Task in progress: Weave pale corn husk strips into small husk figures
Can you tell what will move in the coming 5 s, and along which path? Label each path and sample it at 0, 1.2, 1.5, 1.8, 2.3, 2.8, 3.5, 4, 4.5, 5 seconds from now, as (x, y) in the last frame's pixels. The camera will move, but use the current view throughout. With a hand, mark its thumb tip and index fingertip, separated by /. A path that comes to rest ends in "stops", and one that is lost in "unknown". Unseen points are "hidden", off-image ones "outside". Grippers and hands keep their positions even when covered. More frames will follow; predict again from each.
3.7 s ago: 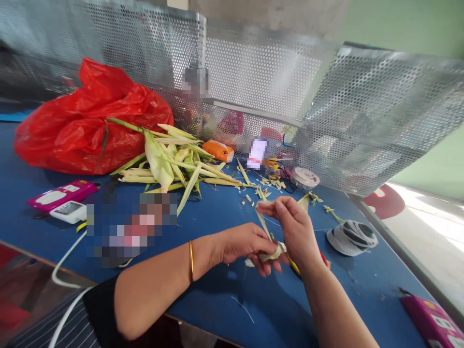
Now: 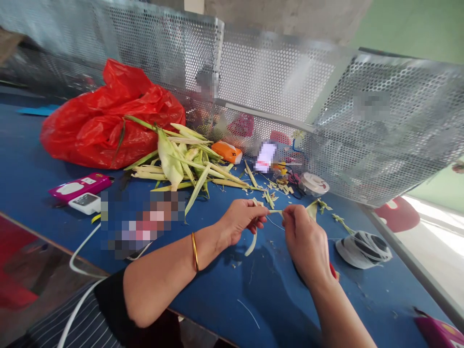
small woven corn husk figure: (264, 212) (273, 229) (274, 227) (274, 233) (273, 223) (266, 212) (265, 215) (268, 214) (270, 214) (269, 211)
left hand: (270, 211)/(264, 215) (276, 229)/(275, 242) (280, 226)/(284, 237) (277, 232)/(275, 244) (280, 240)/(279, 252) (271, 208)/(268, 210) (270, 211)/(267, 213) (272, 207)/(271, 211) (275, 207)/(272, 214) (267, 203)/(274, 215)
right hand: (286, 215)/(283, 217) (275, 212)/(277, 217) (284, 208)/(289, 205) (270, 216)/(268, 225) (271, 213)/(269, 218) (273, 213)/(271, 219) (271, 214)/(271, 224) (268, 216)/(266, 222) (268, 216)/(266, 223) (273, 215)/(269, 212)

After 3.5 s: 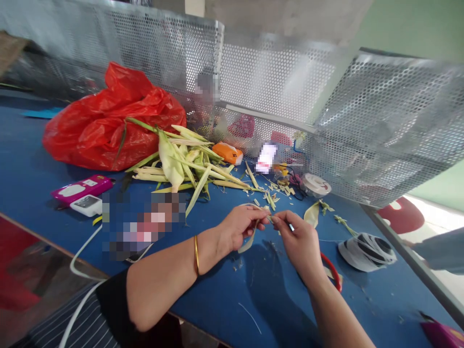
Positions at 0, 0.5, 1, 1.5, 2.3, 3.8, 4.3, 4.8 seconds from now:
small woven corn husk figure: (266, 217) (269, 216) (271, 216) (270, 212) (273, 224) (267, 213) stops
left hand: (271, 213)/(268, 215) (273, 209)/(272, 213) (276, 208)/(273, 216) (268, 204)/(275, 217) (278, 221)/(276, 230) (269, 211)/(271, 211) (272, 212)/(268, 217) (270, 204)/(269, 214)
right hand: (272, 216)/(272, 226) (269, 218)/(267, 224) (269, 218)/(267, 225) (274, 217)/(270, 214) (274, 215)/(273, 219) (278, 214)/(277, 211) (273, 218)/(273, 228) (278, 216)/(275, 225)

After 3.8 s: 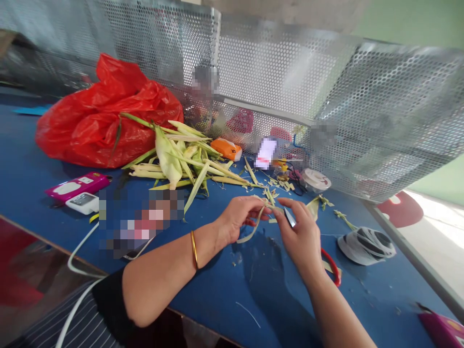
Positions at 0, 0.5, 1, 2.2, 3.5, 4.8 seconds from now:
small woven corn husk figure: (265, 209) (264, 211) (267, 208) (269, 206) (267, 215) (254, 205)
left hand: (268, 206)/(270, 207) (271, 207)/(266, 213) (268, 199)/(268, 209) (272, 211)/(274, 203) (274, 205)/(269, 219) (260, 197)/(265, 201)
right hand: (277, 209)/(276, 206) (271, 213)/(271, 224) (277, 211)/(274, 220) (271, 209)/(268, 210) (275, 213)/(275, 218) (260, 224)/(247, 219)

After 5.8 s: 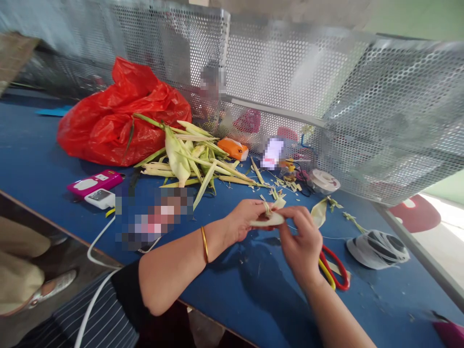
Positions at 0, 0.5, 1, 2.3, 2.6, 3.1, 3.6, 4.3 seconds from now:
small woven corn husk figure: (268, 211) (272, 211) (268, 202) (280, 224) (284, 220) (285, 219) (284, 222) (279, 217)
left hand: (278, 208)/(278, 212) (280, 207)/(283, 214) (270, 199)/(272, 207) (295, 224)/(281, 225) (290, 220)/(289, 224) (301, 227)/(288, 231) (292, 223)/(284, 225) (287, 213)/(277, 219)
right hand: (281, 216)/(274, 217) (274, 213)/(275, 219) (288, 212)/(275, 208) (286, 208)/(290, 225) (290, 207)/(293, 225) (287, 207)/(288, 225) (285, 205)/(281, 215) (291, 208)/(288, 194)

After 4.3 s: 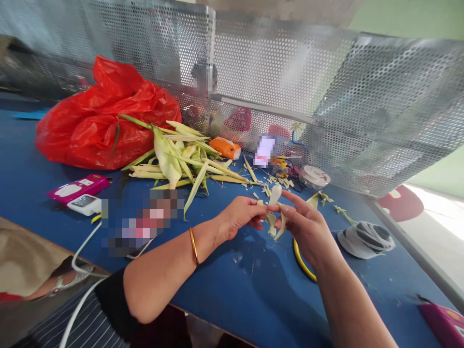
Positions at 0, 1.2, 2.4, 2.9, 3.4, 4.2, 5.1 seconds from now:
small woven corn husk figure: (270, 215) (274, 216) (272, 214) (273, 210) (275, 216) (279, 234) (280, 246)
left hand: (278, 209)/(268, 217) (276, 218)/(268, 224) (273, 220)/(271, 224) (281, 213)/(274, 220) (283, 218)/(275, 224) (284, 233)/(274, 240) (298, 247)/(273, 250)
right hand: (281, 204)/(279, 191) (281, 208)/(280, 220) (274, 213)/(279, 227) (281, 206)/(277, 213) (279, 204)/(274, 209) (272, 210)/(275, 218) (279, 201)/(281, 211)

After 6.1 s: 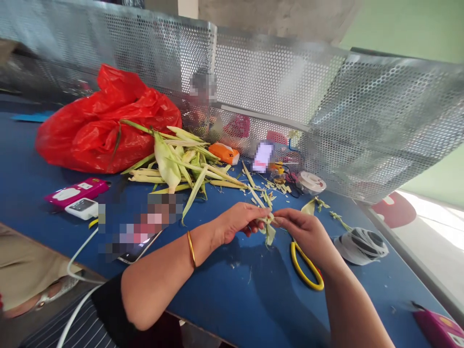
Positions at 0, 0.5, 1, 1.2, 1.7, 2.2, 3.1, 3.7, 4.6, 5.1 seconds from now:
small woven corn husk figure: (269, 222) (266, 229) (264, 219) (262, 213) (267, 203) (266, 202) (260, 201) (263, 204) (261, 204) (263, 210)
left hand: (278, 210)/(267, 224) (273, 224)/(273, 233) (272, 206)/(263, 219) (267, 214)/(259, 223) (272, 210)/(270, 209) (273, 207)/(271, 209) (269, 204)/(268, 208) (267, 203)/(267, 207) (277, 206)/(259, 214) (270, 205)/(262, 214)
right hand: (276, 217)/(271, 220) (278, 213)/(274, 217) (267, 217)/(267, 223) (272, 215)/(272, 222) (275, 213)/(271, 214) (266, 215)/(266, 224) (263, 230)/(263, 237) (274, 213)/(273, 217) stops

